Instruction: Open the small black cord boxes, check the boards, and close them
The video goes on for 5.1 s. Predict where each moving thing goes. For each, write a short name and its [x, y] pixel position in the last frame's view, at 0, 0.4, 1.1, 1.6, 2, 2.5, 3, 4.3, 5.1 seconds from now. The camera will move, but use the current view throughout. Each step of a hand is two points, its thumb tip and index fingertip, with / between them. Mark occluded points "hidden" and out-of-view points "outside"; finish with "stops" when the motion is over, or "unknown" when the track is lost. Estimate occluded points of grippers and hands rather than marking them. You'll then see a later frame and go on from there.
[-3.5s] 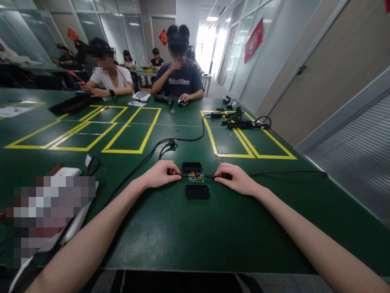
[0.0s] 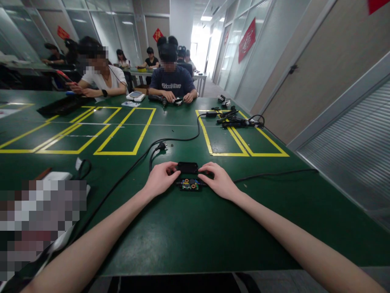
black plastic cord box lid: [188, 168] [190, 171] [190, 175] [191, 176] [191, 183] [191, 183] [193, 185] [195, 185] [196, 185]
left hand: [179, 172]/[179, 168] [182, 177]/[179, 173] [182, 180]/[179, 175] [177, 179]/[180, 176] [176, 175]/[181, 176] [187, 185]/[184, 182] [192, 191]/[194, 182] [193, 191]/[195, 185] [196, 190]/[198, 183]
right hand: [198, 175]/[197, 174] [199, 176]/[202, 169] [198, 180]/[200, 172] [200, 173]/[199, 174] [201, 173]/[199, 175] [199, 185]/[196, 181] [198, 194]/[196, 185] [198, 190]/[193, 183] [198, 189]/[197, 183]

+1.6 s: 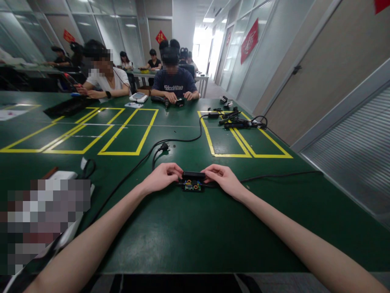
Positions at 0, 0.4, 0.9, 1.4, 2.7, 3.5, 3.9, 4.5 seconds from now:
black plastic cord box lid: [193, 176] [194, 183] [193, 183] [195, 185] [197, 186] [198, 185] [198, 185] [195, 182]
left hand: [179, 179]/[182, 177] [178, 176]/[183, 176] [190, 185]/[186, 182] [194, 192]/[196, 182] [196, 191]/[197, 185] [198, 190]/[200, 183] stops
right hand: [202, 173]/[201, 175] [203, 173]/[201, 175] [201, 186]/[198, 181] [200, 194]/[198, 186] [200, 190]/[195, 183] [200, 189]/[199, 184] [202, 188]/[198, 183] [203, 192]/[198, 196]

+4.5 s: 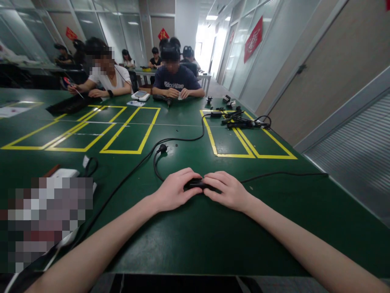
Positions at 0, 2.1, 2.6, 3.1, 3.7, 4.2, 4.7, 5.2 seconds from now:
small circuit board with black power cord: hidden hidden hidden [277, 160] [279, 157] [283, 156] [250, 176] [202, 204]
black plastic cord box lid: [197, 182] [281, 148] [280, 150] [279, 152] [277, 154] [273, 154] [239, 171] [190, 197]
black plastic cord box base: [197, 186] [280, 151] [277, 157] [274, 162] [275, 160] [273, 159] [245, 173] [197, 197]
left hand: [201, 188]/[202, 182] [199, 192]/[210, 180] [198, 196]/[206, 189] [198, 196]/[207, 187] [198, 196]/[205, 191] [198, 196]/[203, 194] [198, 196]/[203, 194] [206, 208]/[197, 196]
right hand: [205, 192]/[201, 196] [286, 147]/[282, 143] unknown

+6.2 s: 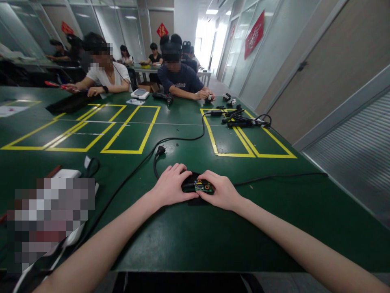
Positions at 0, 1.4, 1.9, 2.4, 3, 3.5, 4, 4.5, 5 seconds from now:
small circuit board with black power cord: [204, 186] [199, 184] [200, 183] [200, 183] [199, 181] [197, 180] [192, 180] [193, 177] [194, 189]
black plastic cord box lid: [193, 177] [194, 170] stops
black plastic cord box base: [199, 200] [199, 200] [199, 200] [199, 200] [199, 200] [199, 200] [199, 200] [199, 200] [195, 193]
left hand: [196, 196]/[191, 177] [151, 206]/[158, 169] unknown
right hand: [199, 190]/[197, 183] [190, 189]/[191, 183] [190, 189]/[192, 180] [191, 188]/[192, 180] [200, 186]/[192, 176] [198, 189]/[192, 174] [197, 184]/[192, 173] [210, 180]/[209, 181] [207, 190]/[207, 190]

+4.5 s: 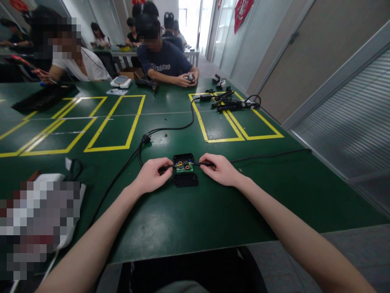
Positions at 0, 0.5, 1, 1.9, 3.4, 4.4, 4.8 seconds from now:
small circuit board with black power cord: [184, 167] [186, 178] [185, 175] [184, 174] [186, 175] [188, 177] hidden
black plastic cord box lid: [183, 158] [183, 158] [183, 158] [183, 158] [184, 163] [186, 169] [186, 174]
left hand: [171, 169]/[172, 171] [171, 180]/[175, 181] [171, 178]/[175, 176] [178, 179]/[173, 179] [180, 181]/[182, 171] [179, 181]/[179, 180] [179, 179]/[176, 177]
right hand: [201, 168]/[200, 168] [199, 178]/[199, 178] [197, 180]/[195, 174] [191, 169]/[186, 160] [193, 167]/[188, 160] [194, 159]/[190, 166] [193, 162]/[189, 169]

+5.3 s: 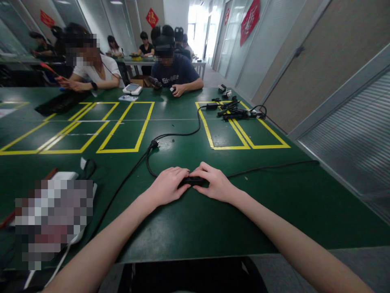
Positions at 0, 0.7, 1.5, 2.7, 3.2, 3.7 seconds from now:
black plastic cord box lid: [194, 179] [194, 179] [195, 179] hidden hidden [272, 145]
black plastic cord box base: [194, 184] [194, 184] [195, 183] hidden hidden [270, 149]
left hand: [188, 184]/[189, 179] [194, 185]/[192, 177] [196, 184]/[191, 177] [192, 183]/[197, 181] [192, 184]/[196, 183] [192, 185]/[195, 186]

